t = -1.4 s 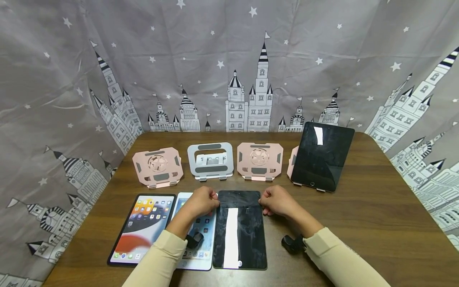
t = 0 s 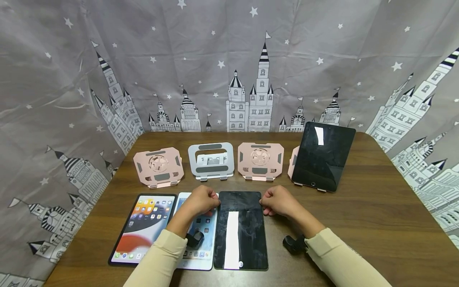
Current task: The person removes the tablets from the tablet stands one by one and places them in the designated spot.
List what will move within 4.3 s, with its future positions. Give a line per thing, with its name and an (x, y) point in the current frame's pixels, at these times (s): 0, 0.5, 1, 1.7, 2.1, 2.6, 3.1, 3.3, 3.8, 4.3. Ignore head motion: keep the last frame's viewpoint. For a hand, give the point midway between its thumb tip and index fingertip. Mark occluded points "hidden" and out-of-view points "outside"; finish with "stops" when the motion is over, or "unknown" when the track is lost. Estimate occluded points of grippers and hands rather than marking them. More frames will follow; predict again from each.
left hand: (218, 205) (218, 205) (219, 205) (245, 186) (276, 163) (298, 136) (305, 133) (305, 134) (306, 136) (300, 140)
right hand: (263, 205) (264, 205) (263, 204) (313, 183) (351, 164) (354, 143) (352, 139) (353, 140) (356, 143) (351, 145)

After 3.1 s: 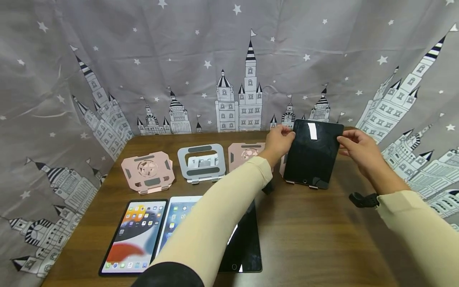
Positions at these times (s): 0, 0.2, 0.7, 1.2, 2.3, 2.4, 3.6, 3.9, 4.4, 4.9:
black tablet with home button: (313, 154) (313, 154) (314, 154) (308, 158) (292, 187) (291, 188) (285, 214) (286, 221) (286, 225) (286, 228)
left hand: (294, 131) (295, 132) (295, 134) (289, 138) (269, 167) (268, 168) (260, 192) (259, 199) (256, 206) (255, 208)
right hand: (340, 136) (342, 137) (344, 139) (339, 142) (319, 165) (318, 167) (305, 188) (303, 194) (301, 199) (301, 203)

